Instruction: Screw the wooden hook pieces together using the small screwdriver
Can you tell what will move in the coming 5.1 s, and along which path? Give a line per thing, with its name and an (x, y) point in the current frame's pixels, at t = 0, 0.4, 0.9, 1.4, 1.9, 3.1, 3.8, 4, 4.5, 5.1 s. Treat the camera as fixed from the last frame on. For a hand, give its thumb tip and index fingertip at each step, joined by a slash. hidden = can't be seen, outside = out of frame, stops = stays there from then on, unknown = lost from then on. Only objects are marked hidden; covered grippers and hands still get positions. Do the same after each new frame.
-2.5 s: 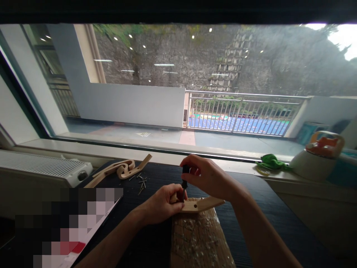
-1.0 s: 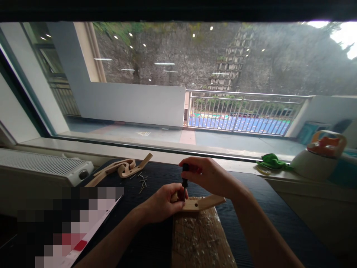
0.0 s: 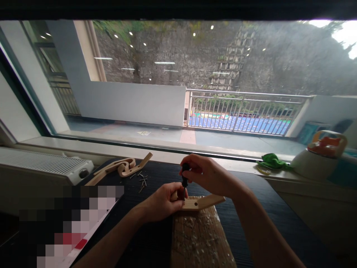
small black-handled screwdriver: (185, 181) (185, 181) (187, 180) (194, 171) stops
curved wooden hook piece: (196, 204) (196, 204) (197, 203) (201, 188) stops
left hand: (185, 204)/(187, 200) (180, 216)/(185, 191) (184, 211)/(181, 185) (189, 194)/(192, 178) (188, 195)/(192, 185) (190, 195)/(189, 191) (191, 195)/(190, 191) (192, 193)/(190, 191) (191, 190)/(191, 191) (192, 190)/(191, 191)
right hand: (185, 173)/(181, 168) (184, 174)/(181, 168) (185, 172)/(182, 168) (194, 162)/(191, 158) (194, 163)/(191, 160) (191, 164)/(187, 161) (192, 164)/(189, 161) (192, 164)/(189, 159) (193, 164)/(189, 157) (194, 162)/(189, 156)

